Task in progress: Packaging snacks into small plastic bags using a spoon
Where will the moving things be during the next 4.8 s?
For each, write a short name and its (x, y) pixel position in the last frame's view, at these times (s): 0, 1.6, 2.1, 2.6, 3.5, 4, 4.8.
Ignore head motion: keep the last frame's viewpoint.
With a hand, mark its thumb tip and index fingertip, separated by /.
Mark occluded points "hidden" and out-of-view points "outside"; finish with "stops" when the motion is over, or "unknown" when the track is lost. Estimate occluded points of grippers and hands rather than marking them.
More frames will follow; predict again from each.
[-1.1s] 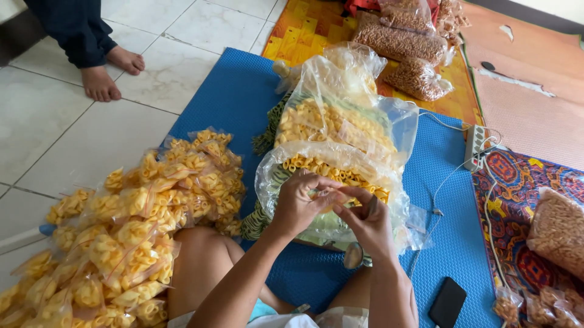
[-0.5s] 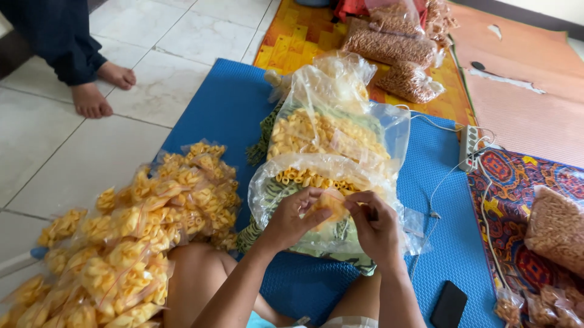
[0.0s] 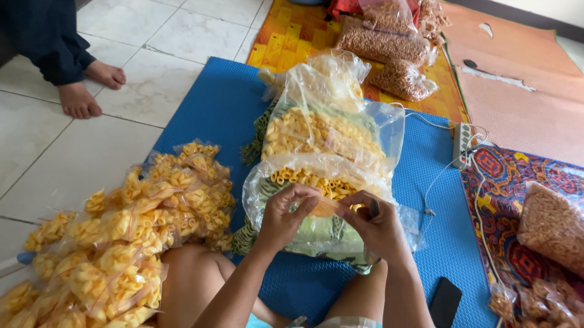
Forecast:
metal spoon: (371, 228) hidden hidden (360, 270) (364, 233) (365, 218) (368, 214)
small clear plastic bag: hidden (334, 141) (330, 186) (323, 217) (302, 236) (300, 215) (305, 200)
right hand: (339, 214)/(342, 210) (345, 147)/(342, 146) (348, 188)/(342, 180) (340, 242)/(331, 232) (363, 250)/(356, 242) (395, 209)/(378, 216) (402, 213)/(386, 220)

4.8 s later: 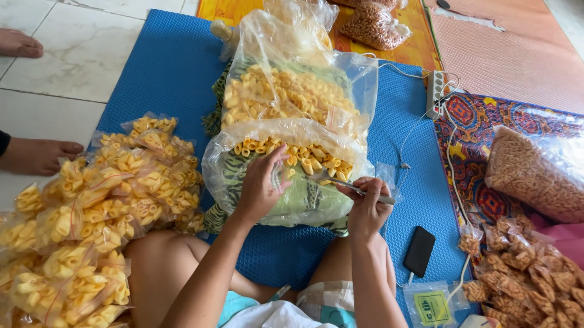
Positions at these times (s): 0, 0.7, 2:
metal spoon: (347, 185) (311, 169) (345, 181)
small clear plastic bag: (278, 177) (290, 170) (264, 170)
left hand: (290, 181)/(284, 143) (300, 176)/(294, 136) (281, 178)/(267, 142)
right hand: (382, 181)/(365, 190) (309, 161)/(309, 174) (352, 169)/(347, 171)

